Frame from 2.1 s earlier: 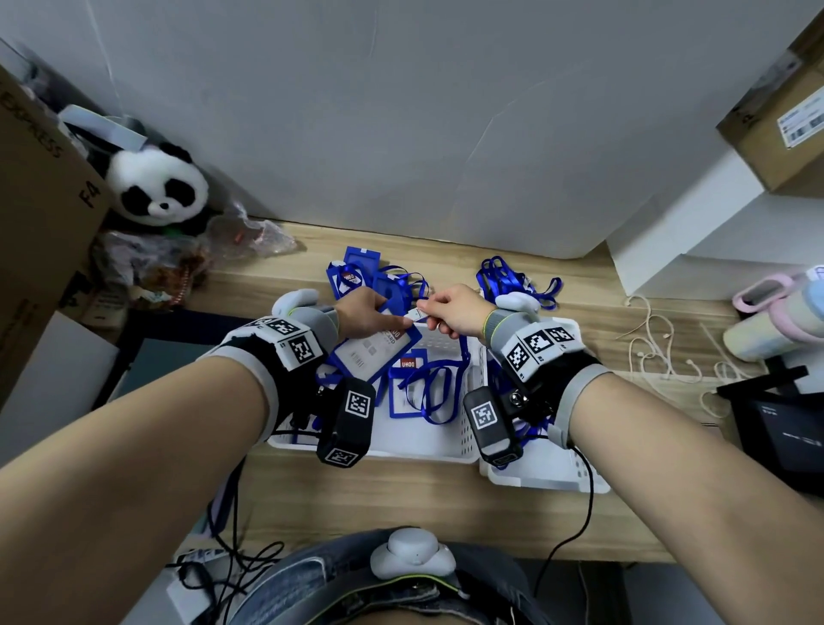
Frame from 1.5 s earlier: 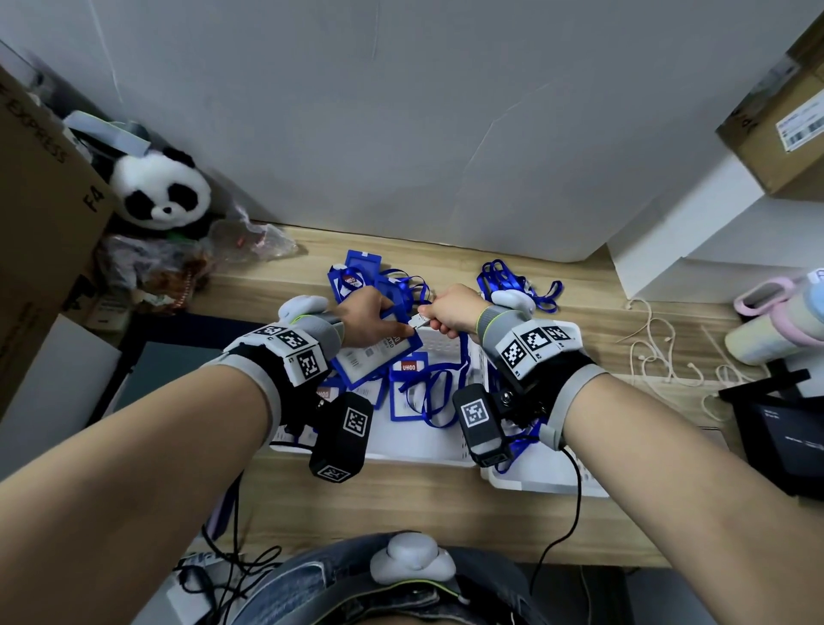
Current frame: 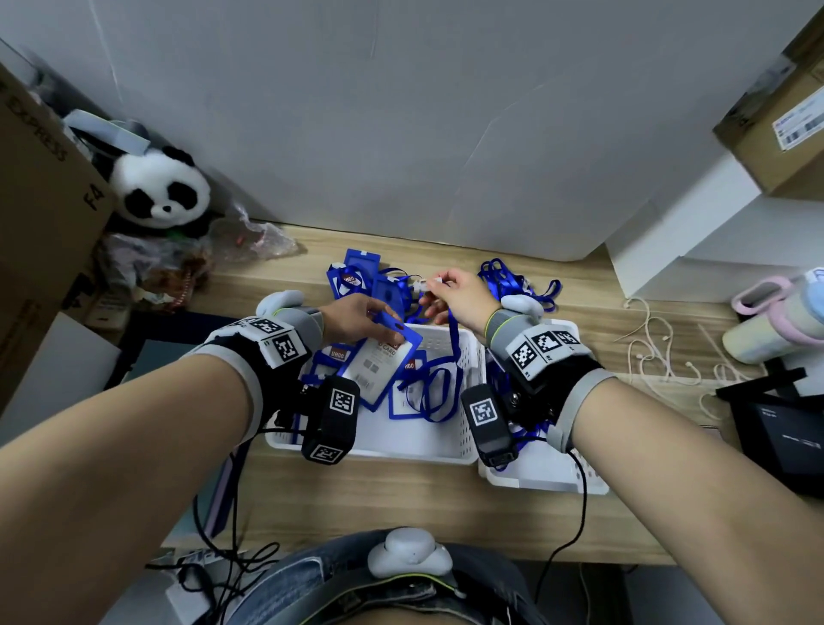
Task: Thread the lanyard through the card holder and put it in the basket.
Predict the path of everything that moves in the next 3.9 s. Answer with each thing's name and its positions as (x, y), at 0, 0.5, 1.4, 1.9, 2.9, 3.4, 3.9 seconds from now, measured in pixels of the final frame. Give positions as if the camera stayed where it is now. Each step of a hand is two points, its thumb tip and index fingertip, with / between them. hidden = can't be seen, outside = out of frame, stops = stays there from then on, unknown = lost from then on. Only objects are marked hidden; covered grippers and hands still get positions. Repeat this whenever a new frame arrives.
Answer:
blue card holder: (379, 362) (386, 375) (419, 297) (442, 308) (456, 335) (446, 366) (442, 369)
blue lanyard with white clip: (443, 374) (445, 314) (482, 254) (557, 256) (548, 273) stops
left hand: (402, 340)/(401, 329) (409, 356)/(417, 345) (425, 269)/(420, 257) (450, 281)/(437, 276) (470, 315)/(466, 319) (465, 345)/(459, 349) (460, 348)/(456, 351)
right hand: (427, 280)/(426, 286) (466, 242)/(465, 234) (488, 257)/(482, 253) (539, 271)/(534, 271) (518, 374)/(515, 380) (516, 412)/(517, 420) (530, 425)/(530, 417)

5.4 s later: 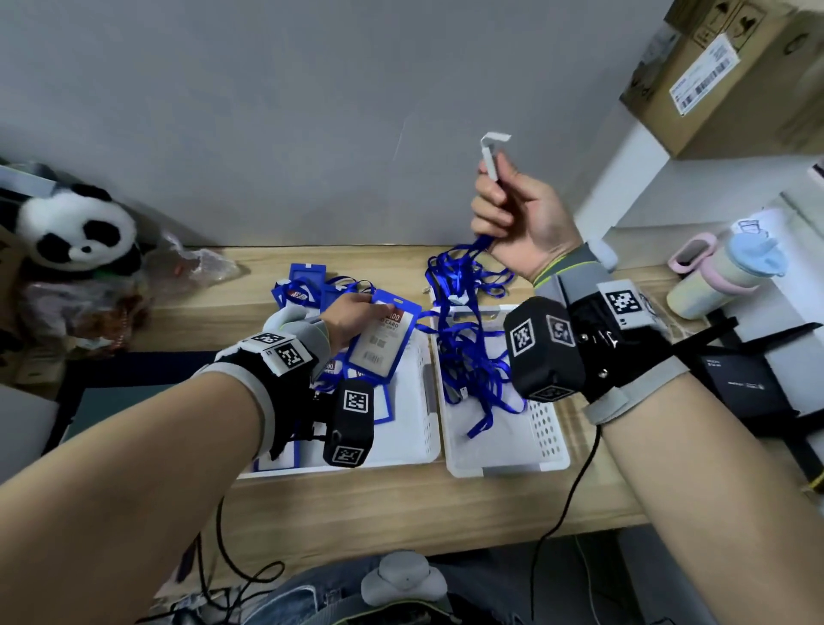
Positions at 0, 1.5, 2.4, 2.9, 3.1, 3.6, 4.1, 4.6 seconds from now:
blue card holder: (382, 335) (445, 333) (373, 340) (358, 343) (360, 342) (360, 343) (355, 343) (348, 341)
blue lanyard with white clip: (467, 267) (525, 269) (453, 321) (442, 327) (443, 326) (445, 329) (442, 330) (436, 327)
left hand: (393, 306)/(378, 302) (465, 297)/(470, 320) (389, 310)/(387, 313) (374, 312)/(376, 314) (376, 311)/(378, 313) (378, 311)/(380, 315) (373, 310)/(374, 313) (369, 308)/(368, 311)
right hand: (488, 159)/(484, 171) (574, 164)/(571, 170) (409, 294)/(428, 300) (393, 311)/(402, 318) (398, 308)/(399, 317) (400, 309)/(398, 315) (390, 305)/(388, 312) (383, 309)/(382, 308)

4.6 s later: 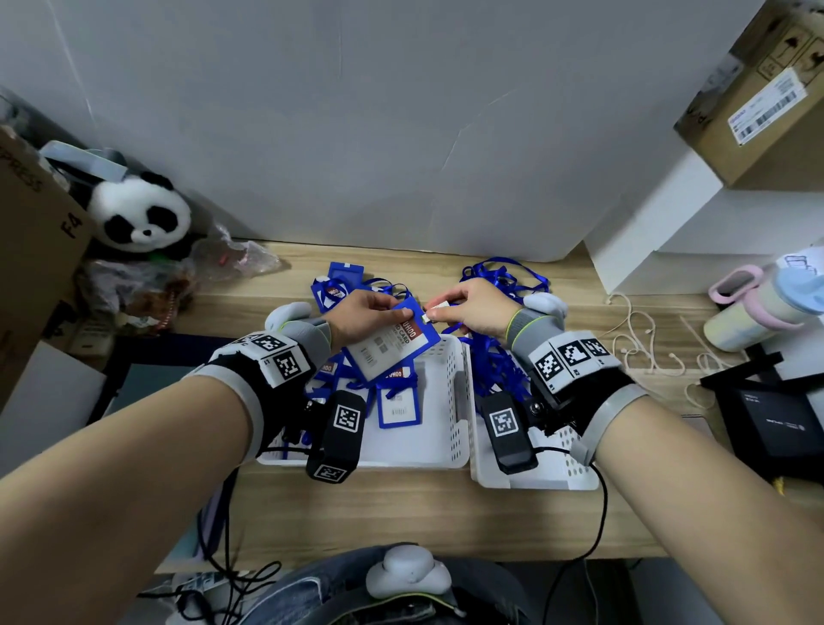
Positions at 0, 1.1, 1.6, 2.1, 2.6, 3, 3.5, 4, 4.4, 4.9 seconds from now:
blue card holder: (390, 340) (407, 310) (381, 250) (414, 303) (392, 312) (341, 262) (337, 281) (352, 293) stops
blue lanyard with white clip: (475, 335) (477, 332) (458, 290) (464, 291) (457, 258) (391, 227) (379, 290) (392, 297) stops
left hand: (413, 310)/(412, 313) (384, 317)/(384, 308) (366, 263)/(359, 257) (396, 300)/(392, 282) (374, 313)/(363, 297) (328, 282)/(324, 268) (331, 303)/(332, 297) (324, 299)/(329, 293) (362, 316)/(368, 320) (364, 368)/(366, 376)
right hand: (426, 313)/(424, 311) (452, 288)/(447, 285) (465, 286)/(452, 309) (432, 249)/(427, 273) (454, 231)/(437, 247) (395, 206)/(379, 203) (386, 290)/(376, 287) (397, 291)/(402, 294) (401, 365)/(405, 372) (398, 388)/(404, 388)

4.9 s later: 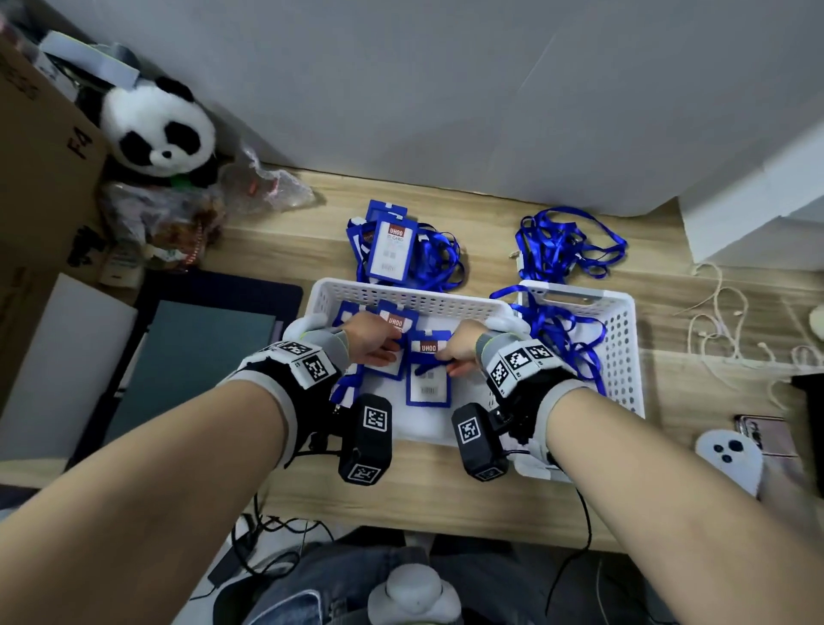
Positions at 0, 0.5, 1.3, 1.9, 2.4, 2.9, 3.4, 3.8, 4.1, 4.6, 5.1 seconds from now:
blue card holder: (429, 370) (433, 310) (413, 311) (424, 328) (415, 297) (404, 321) (402, 324) (402, 320) (398, 324) (420, 336) (396, 323)
blue lanyard with white clip: (427, 362) (438, 304) (496, 302) (458, 366) (454, 354) (458, 357) (457, 358) (458, 358) (462, 357) (473, 286) (486, 299)
left hand: (400, 331)/(402, 339) (427, 303)/(430, 302) (409, 303)/(404, 294) (428, 317)/(426, 323) (409, 281)/(412, 280) (445, 293)/(420, 295) (444, 304)/(430, 311) (441, 295)/(416, 300) (432, 309)/(424, 312) (459, 326)/(464, 279) (430, 309)/(428, 303)
right hand: (435, 354)/(442, 355) (458, 303)/(467, 307) (522, 258)/(515, 265) (447, 275)/(465, 314) (454, 264)/(447, 294) (455, 277)/(453, 293) (458, 288)/(460, 308) (457, 283)/(455, 292) (449, 281)/(451, 291) (485, 204)/(472, 222) (538, 268)/(498, 238)

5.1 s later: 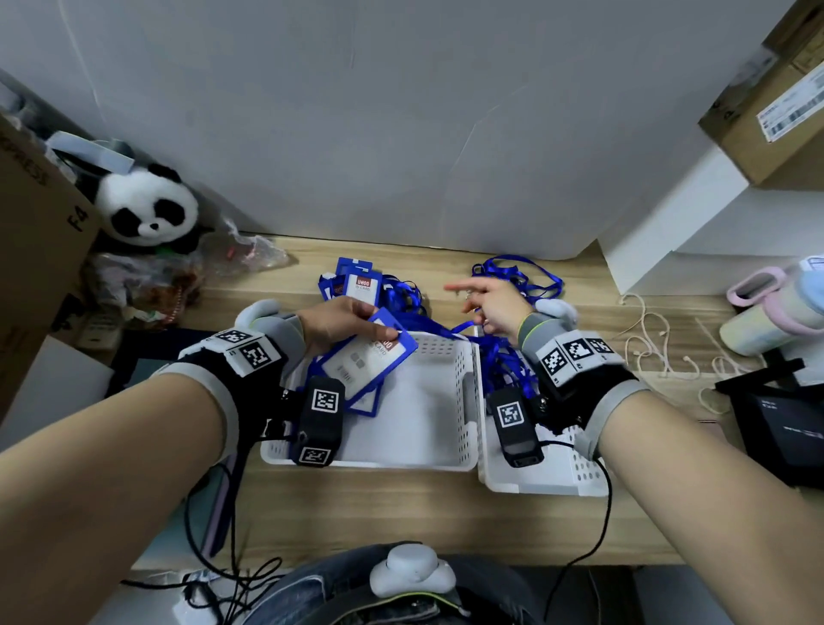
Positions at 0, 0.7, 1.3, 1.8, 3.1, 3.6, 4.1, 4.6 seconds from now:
blue card holder: (367, 356) (428, 311) (449, 322) (447, 346) (439, 340) (431, 347) (405, 348) (381, 350)
blue lanyard with white clip: (444, 330) (486, 252) (522, 272) (515, 276) stops
blue lanyard with white clip: hidden hidden (509, 359) (507, 371) (523, 299) (494, 320) (469, 321) (455, 338)
left hand: (395, 339)/(394, 336) (447, 282)/(441, 272) (460, 294)/(452, 299) (466, 320)/(458, 326) (467, 319)/(460, 303) (462, 333)/(457, 310) (438, 318)/(434, 327) (419, 320)/(423, 328)
right hand: (484, 301)/(449, 278) (506, 253)/(502, 238) (522, 280)/(525, 269) (493, 375)/(502, 377) (532, 235)/(548, 255) (463, 270)/(479, 289) (462, 303)/(438, 282) (431, 328)/(404, 313)

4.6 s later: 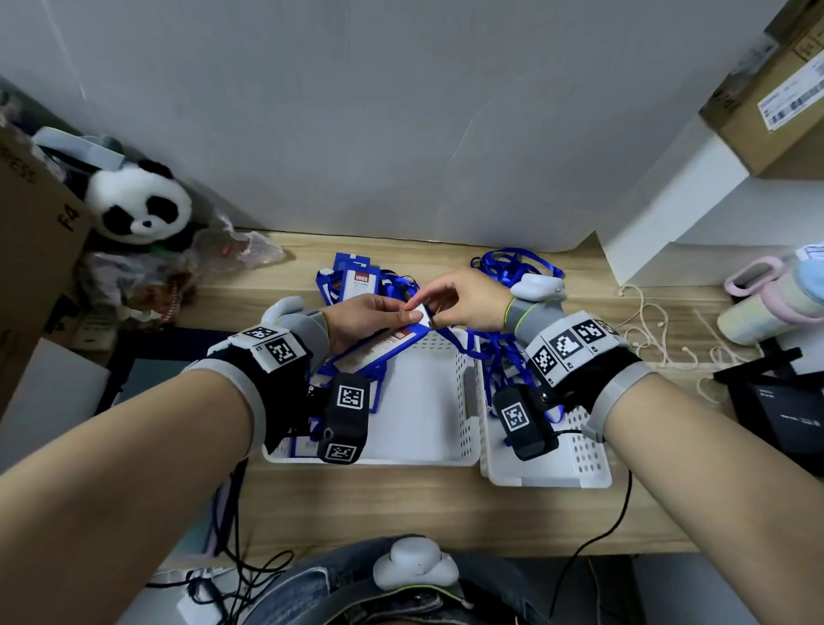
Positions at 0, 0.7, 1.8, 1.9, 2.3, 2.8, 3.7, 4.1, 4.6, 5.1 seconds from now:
blue card holder: (382, 347) (379, 340) (380, 353) (379, 354) (376, 356) (377, 357) (407, 327) (379, 268) (356, 219) (337, 256)
blue lanyard with white clip: (457, 334) (479, 333) (479, 340) (479, 340) (478, 343) (462, 352) (467, 339) (437, 311) (440, 213) (398, 254)
left hand: (420, 317)/(424, 324) (397, 316)/(394, 298) (405, 336)/(407, 332) (403, 338)/(408, 333) (402, 337)/(402, 332) (405, 334)/(404, 331) (390, 339)/(388, 330) (368, 280)/(365, 273) (347, 234)/(341, 232) (328, 272)/(327, 267)
right hand: (432, 324)/(404, 309) (439, 311)/(440, 313) (434, 326)/(443, 327) (433, 327)/(439, 327) (423, 326)/(426, 327) (408, 330)/(414, 326) (439, 289)/(446, 303) (436, 331)/(441, 339) (426, 178)/(413, 189) (408, 267)/(400, 265)

